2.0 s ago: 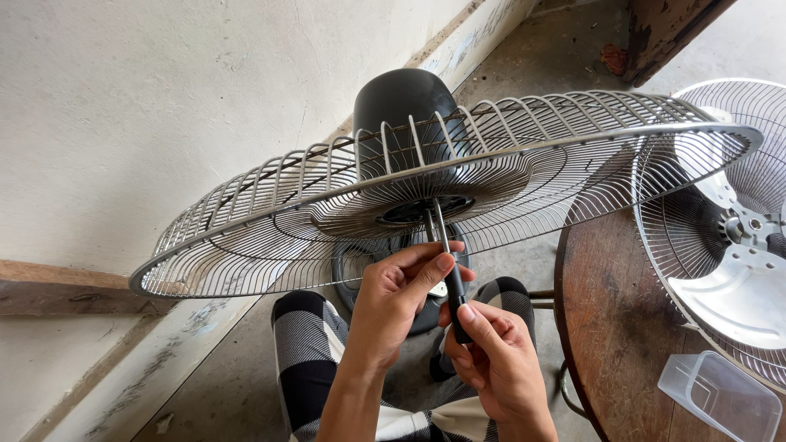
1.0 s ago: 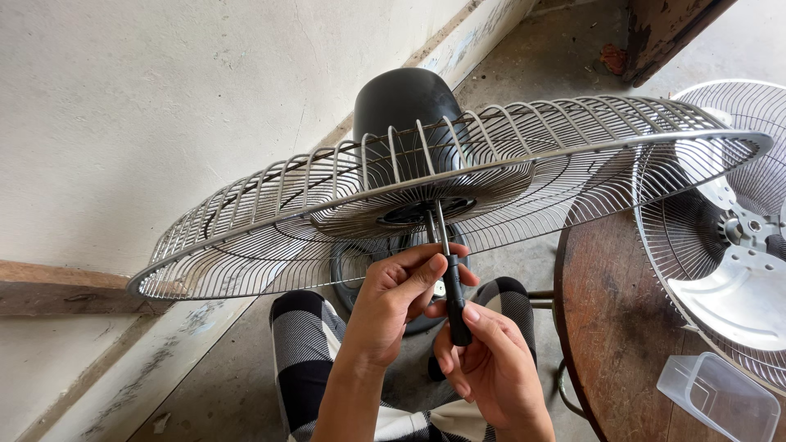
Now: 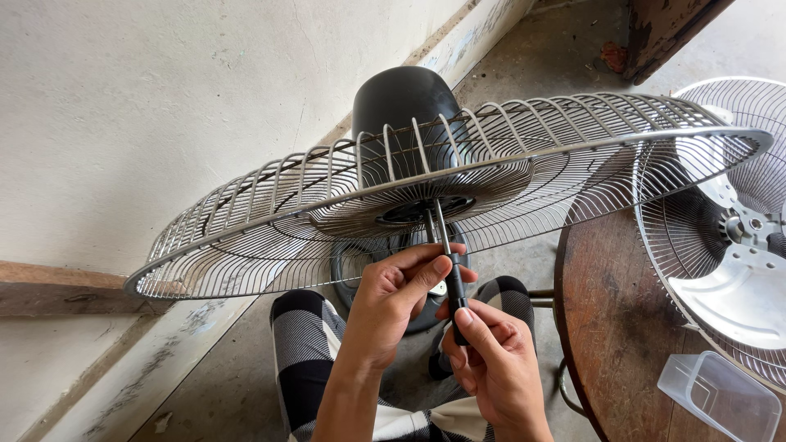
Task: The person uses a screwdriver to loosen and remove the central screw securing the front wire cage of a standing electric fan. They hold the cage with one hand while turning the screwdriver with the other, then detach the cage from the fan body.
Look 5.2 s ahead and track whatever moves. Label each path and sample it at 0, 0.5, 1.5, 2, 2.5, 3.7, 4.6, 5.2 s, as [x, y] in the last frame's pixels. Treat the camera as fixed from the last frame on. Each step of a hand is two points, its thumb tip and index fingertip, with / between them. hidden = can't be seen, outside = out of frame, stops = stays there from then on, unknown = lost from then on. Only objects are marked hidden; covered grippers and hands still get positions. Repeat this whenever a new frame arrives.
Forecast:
right hand: [466, 310]/[442, 312] [461, 311]/[442, 310] [450, 314]/[445, 302] [445, 317]/[449, 296] [445, 317]/[452, 296] [473, 309]/[444, 325] [461, 317]/[445, 317] [447, 320]/[452, 306]

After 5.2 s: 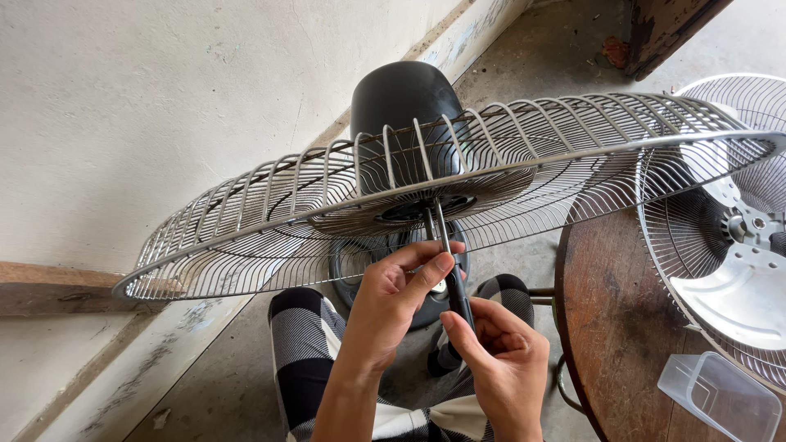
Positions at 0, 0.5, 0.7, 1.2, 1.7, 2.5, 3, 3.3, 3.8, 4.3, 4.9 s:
right hand: [449, 318]/[454, 304] [445, 320]/[457, 305] [445, 320]/[459, 307] [476, 314]/[438, 317] [470, 317]/[445, 314] [460, 320]/[452, 305] [454, 324]/[459, 303] [452, 324]/[458, 304] [448, 327]/[462, 305] [450, 323]/[468, 302] [451, 322]/[470, 304]

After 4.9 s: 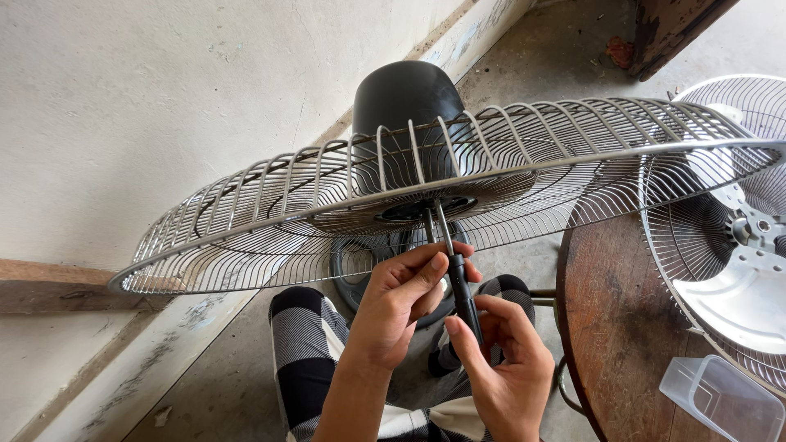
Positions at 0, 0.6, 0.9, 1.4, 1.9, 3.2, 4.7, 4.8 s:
left hand: [439, 255]/[465, 250] [437, 259]/[458, 248] [448, 267]/[453, 259] [444, 264]/[455, 256] [441, 261]/[457, 253] [447, 264]/[456, 249] [411, 191]/[445, 173] [410, 193]/[445, 172]
right hand: [451, 321]/[471, 303] [475, 322]/[463, 301] [472, 323]/[465, 301] [467, 325]/[468, 301] [462, 324]/[470, 298] [455, 325]/[474, 292] [473, 285]/[455, 267] [472, 287]/[453, 266]

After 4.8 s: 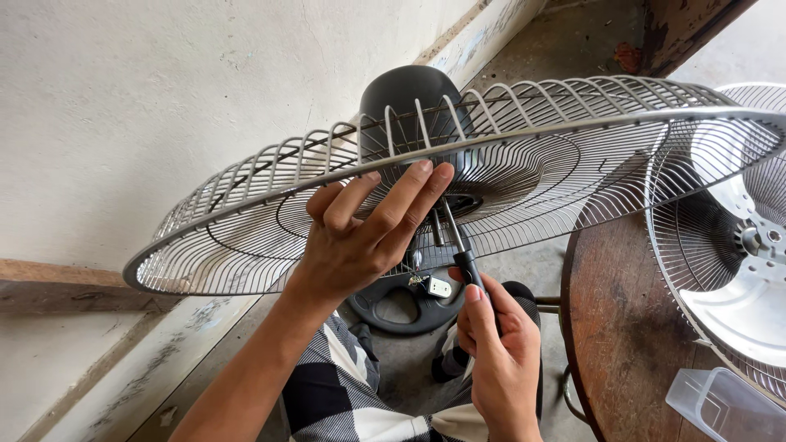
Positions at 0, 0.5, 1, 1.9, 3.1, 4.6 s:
right hand: [472, 292]/[455, 270] [469, 289]/[452, 272] [473, 271]/[437, 274] [459, 273]/[441, 265] [449, 281]/[457, 262] [476, 261]/[439, 263]

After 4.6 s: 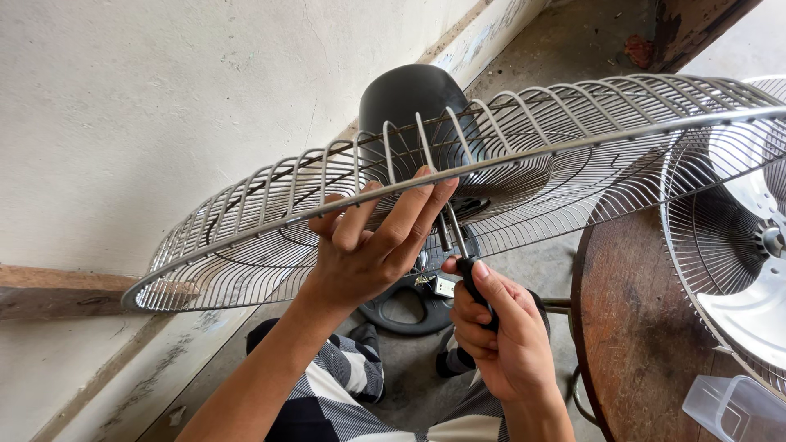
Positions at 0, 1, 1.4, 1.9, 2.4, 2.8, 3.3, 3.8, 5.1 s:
left hand: [424, 203]/[451, 182] [421, 200]/[454, 185] [414, 201]/[450, 188] [416, 204]/[450, 188] [408, 201]/[454, 186] [412, 201]/[449, 191] [411, 207]/[452, 187] [429, 210]/[451, 190] [427, 215]/[447, 192]
right hand: [486, 268]/[448, 270] [471, 270]/[444, 266] [466, 271]/[447, 262] [464, 274]/[462, 258] [464, 276]/[468, 257] [462, 276]/[474, 253] [473, 271]/[449, 252] [483, 257]/[453, 261] [467, 263]/[445, 262]

